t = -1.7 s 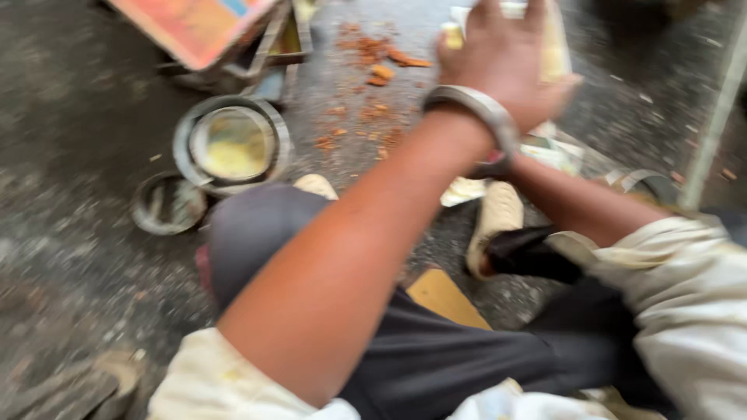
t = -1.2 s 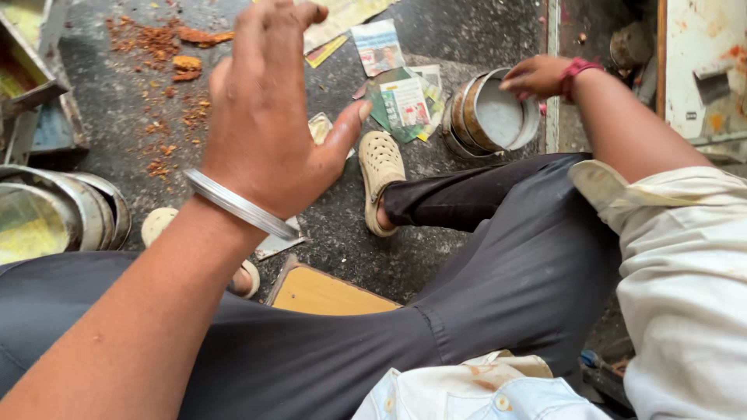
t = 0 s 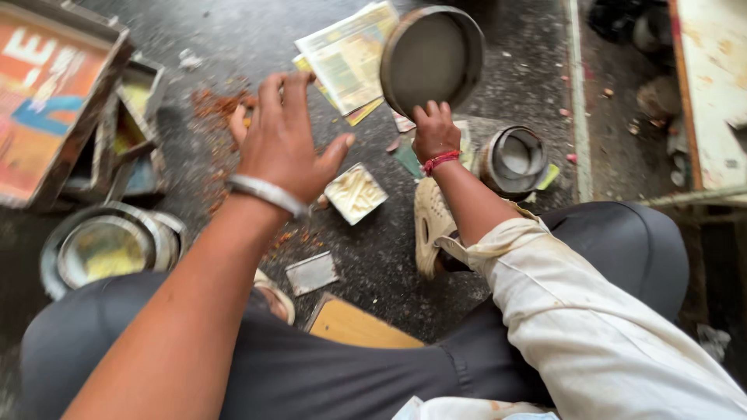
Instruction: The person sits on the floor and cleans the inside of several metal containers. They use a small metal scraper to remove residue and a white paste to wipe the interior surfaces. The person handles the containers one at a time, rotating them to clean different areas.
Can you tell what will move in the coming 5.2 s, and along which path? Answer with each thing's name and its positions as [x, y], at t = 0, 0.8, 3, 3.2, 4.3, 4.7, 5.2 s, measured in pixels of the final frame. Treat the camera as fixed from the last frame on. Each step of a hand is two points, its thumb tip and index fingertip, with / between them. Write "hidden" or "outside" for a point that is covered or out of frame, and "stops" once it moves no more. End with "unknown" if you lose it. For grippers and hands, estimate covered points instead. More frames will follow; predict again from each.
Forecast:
large round metal tin: [432, 61] [136, 137] hidden [114, 247] [100, 197] [123, 176] [170, 148]
left hand: [348, 140]/[305, 71] [222, 107]/[145, 75] unknown
right hand: [423, 126]/[418, 120] [283, 68]/[277, 75] [338, 160]/[326, 157] [356, 83]/[338, 79] [342, 183]/[292, 150] [338, 165]/[295, 131] [327, 183]/[279, 141]

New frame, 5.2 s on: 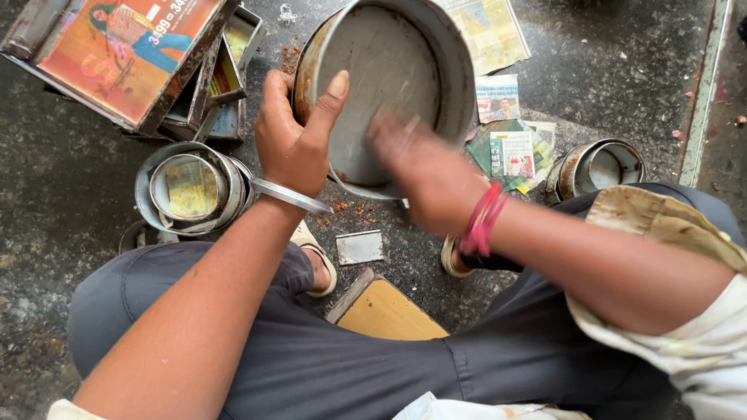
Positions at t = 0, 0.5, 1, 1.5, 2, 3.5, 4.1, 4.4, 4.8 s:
large round metal tin: [388, 93] [392, 93] [384, 97] [372, 89] [378, 89] [379, 94] [388, 89] [377, 94] [369, 90]
left hand: [344, 75]/[311, 94] [340, 81]/[311, 96] [341, 82]/[308, 96] [333, 80]/[303, 91] [333, 83]/[300, 93] [332, 98]/[281, 70] [360, 115]/[301, 81] [361, 115]/[295, 83] [356, 111]/[287, 87]
right hand: [413, 159]/[377, 108] [381, 172]/[382, 107] [425, 132]/[398, 81] [409, 170]/[357, 127] [401, 158]/[382, 141] [375, 197]/[376, 145] [390, 183]/[386, 147] [385, 180]/[368, 145] [371, 188]/[353, 157]

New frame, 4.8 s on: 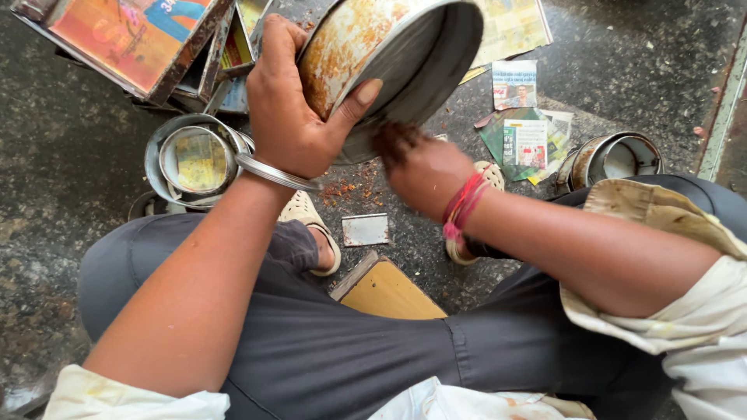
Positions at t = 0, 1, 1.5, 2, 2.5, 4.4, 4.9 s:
large round metal tin: [393, 64] [392, 41] [382, 27] [388, 24] [384, 21] hidden hidden
left hand: [378, 85]/[309, 57] [335, 40]/[307, 26] [337, 22]/outside [352, 11]/outside [353, 31]/outside unknown
right hand: [387, 169]/[370, 136] [406, 119]/[393, 85] [413, 116]/[404, 66] [385, 153]/[361, 124] [393, 137]/[358, 99] [412, 193]/[415, 188] [442, 163]/[429, 140]

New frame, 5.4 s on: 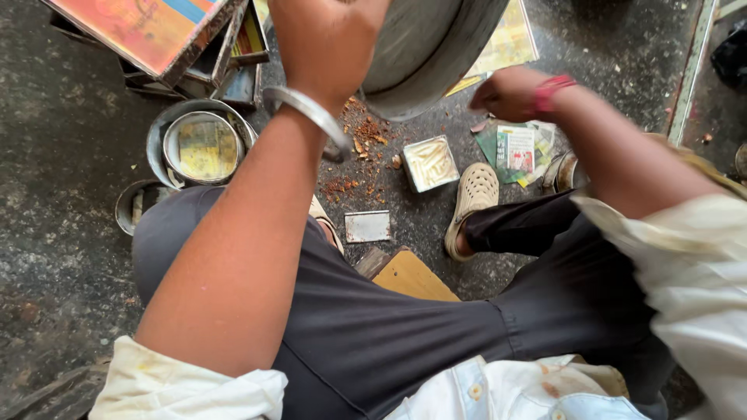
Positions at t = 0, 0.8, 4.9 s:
large round metal tin: hidden [448, 69] [422, 63]
right hand: [488, 112]/[472, 111] [447, 138]/[436, 104] [463, 43]/[460, 30]

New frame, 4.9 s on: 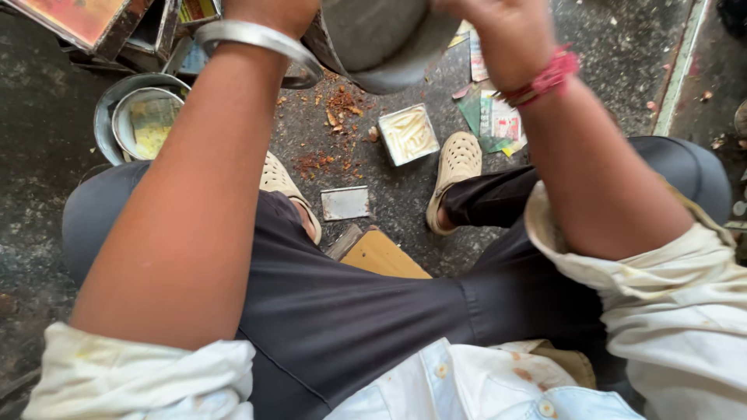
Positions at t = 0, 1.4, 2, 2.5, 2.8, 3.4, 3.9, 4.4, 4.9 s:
large round metal tin: [383, 37] [373, 35] [362, 52] [374, 36] [385, 36] [408, 36] [414, 32] [423, 44] [404, 42]
green printed paper sheet: [473, 117] [473, 117] [499, 82] [477, 101] [471, 88] [433, 3] [437, 1] [409, 56] [406, 32]
right hand: [424, 13]/outside [391, 118]/[376, 100] [457, 91]/[463, 81] [479, 86]/[499, 60] unknown

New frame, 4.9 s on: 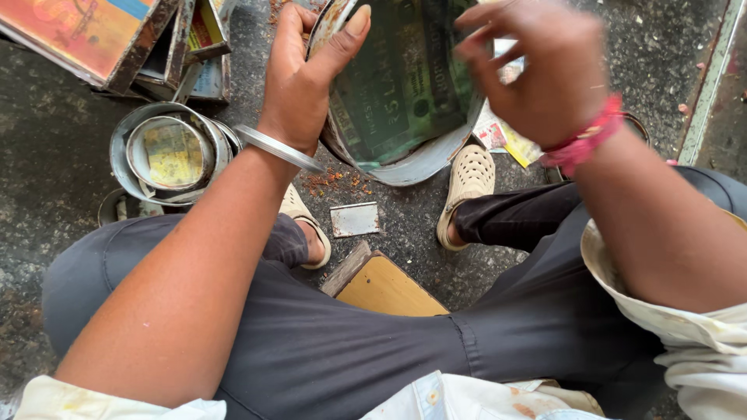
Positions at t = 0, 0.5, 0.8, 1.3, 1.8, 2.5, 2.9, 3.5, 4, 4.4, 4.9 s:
large round metal tin: [400, 84] [370, 121] [253, 141] [142, 143] stops
small round metal tin: [600, 141] [600, 141] [600, 141] [600, 141] [600, 141] [592, 122] [603, 120] [235, 39] [223, 69] [243, 72] [336, 58]
green printed paper sheet: [399, 84] [360, 132] [245, 149] [140, 146] stops
flat metal scraper: [355, 219] [355, 219] [355, 219] [355, 219] [355, 219] [355, 219] [355, 219] [355, 219] [339, 208] [344, 98] [391, 15]
left hand: [358, 19]/[337, 24] [340, 13]/outside [376, 43]/outside [366, 62]/outside [391, 173]/[382, 129] [406, 168]/[409, 121] [392, 151]/[379, 112] [208, 19]/[170, 3] [231, 54]/outside [251, 34]/[223, 19] [327, 44]/outside
right hand: [463, 60]/[474, 20] [433, 98]/[428, 101] [313, 131]/[319, 131] [333, 144]/[343, 137] [552, 78]/[561, 65] [559, 131]/[566, 137] [574, 117]/[584, 117] [291, 91]/[305, 75] [352, 198]/[345, 189] [355, 108]/[354, 98] [398, 28]/[393, 6]

